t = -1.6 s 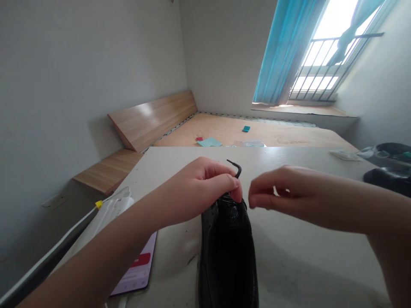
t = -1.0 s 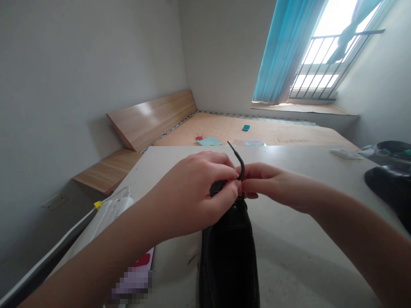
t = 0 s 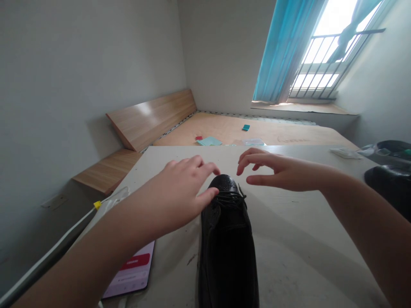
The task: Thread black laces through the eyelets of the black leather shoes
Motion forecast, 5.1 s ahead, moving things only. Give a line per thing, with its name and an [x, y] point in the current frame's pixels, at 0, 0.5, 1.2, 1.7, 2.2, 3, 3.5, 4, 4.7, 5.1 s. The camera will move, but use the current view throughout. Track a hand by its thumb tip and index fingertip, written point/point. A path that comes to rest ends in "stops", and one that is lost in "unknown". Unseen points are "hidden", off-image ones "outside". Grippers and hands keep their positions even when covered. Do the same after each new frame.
black shoelace: [231, 197] [232, 202] [233, 201] [235, 201] [235, 196] [235, 197] [233, 192] [233, 197] [239, 200] [241, 198]
left hand: [217, 189]/[215, 177] [226, 211]/[223, 213] [216, 207]/[203, 217] [217, 202]/[201, 217] [233, 200]/[234, 204] [234, 196]/[229, 189] [236, 200]/[239, 199] [240, 194]/[237, 200] [234, 202]/[238, 200] [233, 201]/[239, 201]
right hand: [246, 183]/[239, 179] [242, 204]/[239, 210] [248, 204]/[262, 214] [251, 195]/[258, 210] [243, 196]/[238, 203] [239, 200]/[242, 203] [237, 196]/[237, 191] [243, 207]/[235, 209] [237, 202]/[235, 200] [232, 199]/[233, 207]

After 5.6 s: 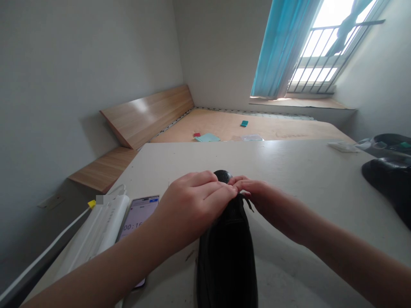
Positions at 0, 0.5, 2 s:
left hand: [231, 197]/[234, 197] [223, 200]/[221, 205] [215, 199]/[206, 212]
right hand: [239, 190]/[232, 195] [237, 180]/[234, 186] [240, 184]/[237, 193]

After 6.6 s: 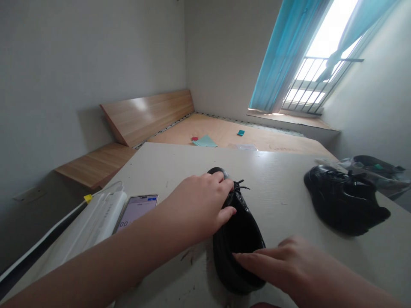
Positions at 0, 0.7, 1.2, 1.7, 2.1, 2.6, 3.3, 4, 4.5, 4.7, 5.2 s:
black leather shoe: [238, 235] [240, 236] [243, 237] [245, 232] [243, 231] [248, 237] [244, 235] [239, 231] [242, 222] [242, 222] [242, 227]
black shoelace: [238, 186] [246, 194] [246, 197] [255, 189] [246, 195] [244, 195] [241, 195] [239, 182] [248, 210] [250, 217] [240, 202]
left hand: [234, 206]/[229, 194] [239, 214]/[237, 213] [237, 218]/[235, 219] [236, 216]/[236, 217] [238, 215]/[237, 215] [244, 213]/[250, 217] [244, 197]/[245, 195] [254, 188]/[244, 196] [232, 175]/[211, 207] [230, 193]/[220, 210] [232, 201]/[229, 208]
right hand: [250, 300]/[245, 283] [250, 185]/[251, 197] [249, 195]/[250, 201] [269, 169]/[269, 176] [248, 198]/[242, 191] [246, 206]/[240, 204] [248, 211]/[243, 207] [246, 222]/[243, 206] [289, 177]/[292, 208] [279, 181]/[284, 220] [254, 211]/[253, 214]

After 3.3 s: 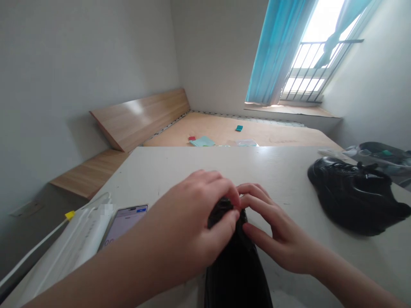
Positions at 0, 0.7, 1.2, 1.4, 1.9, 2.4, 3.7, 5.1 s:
black leather shoe: [236, 260] [229, 257] [233, 244] [233, 244] [233, 250] [234, 251] [235, 261] [233, 243]
black shoelace: [231, 207] [228, 193] [240, 226] [243, 234] [233, 213] [233, 213] [237, 239] [246, 222]
left hand: [234, 212]/[235, 209] [244, 201]/[232, 213] [218, 185]/[195, 226] [219, 205]/[208, 226] [223, 214]/[219, 223] [212, 221]/[218, 219] [246, 213]/[229, 227] outside
right hand: [243, 224]/[236, 220] [240, 238]/[234, 222] [288, 182]/[295, 223] [276, 189]/[285, 239] [250, 222]/[249, 226] [246, 212]/[247, 215] [246, 212]/[242, 207] [312, 194]/[318, 253]

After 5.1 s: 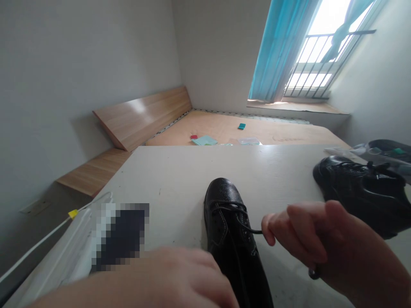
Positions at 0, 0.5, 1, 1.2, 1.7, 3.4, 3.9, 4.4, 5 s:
black leather shoe: [235, 243] [235, 243] [235, 243] [235, 243] [235, 243] [235, 243] [235, 243] [224, 202] [235, 260]
black shoelace: [247, 228] [241, 224] [244, 226] [245, 226] [237, 211] [258, 225] [257, 204] [230, 206] [235, 202]
right hand: [321, 201]/[326, 264] [254, 213]/[262, 249] [259, 203]/[262, 234] [259, 202]/[262, 235] [245, 206]/[243, 213] [322, 246]/[288, 238] [299, 210]/[288, 200] [256, 253]/[252, 269] [240, 212]/[232, 212]

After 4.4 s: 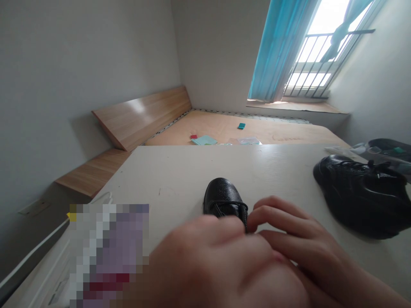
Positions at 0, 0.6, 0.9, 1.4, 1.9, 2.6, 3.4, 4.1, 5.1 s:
black leather shoe: [225, 202] [236, 260] [241, 275] [235, 259] [235, 259] [235, 259] [235, 259] [244, 266] [237, 271]
black shoelace: [231, 205] [235, 202] [258, 211] [258, 142] [250, 189] [253, 180] [288, 256] [278, 206] [252, 214]
left hand: [252, 258]/[249, 271] [229, 194]/[233, 212] [240, 203]/[261, 238] [212, 196]/[240, 168] [205, 208]/[204, 219] [218, 170]/[231, 184] [255, 256]/[296, 260] [234, 269]/[239, 231] [221, 232]/[228, 238]
right hand: [258, 253]/[254, 269] [241, 212]/[233, 211] [243, 222]/[223, 210] [282, 176]/[274, 190] [269, 184]/[265, 200] [265, 198]/[252, 203] [286, 266]/[257, 204] [290, 173]/[309, 199] [260, 262]/[259, 284]

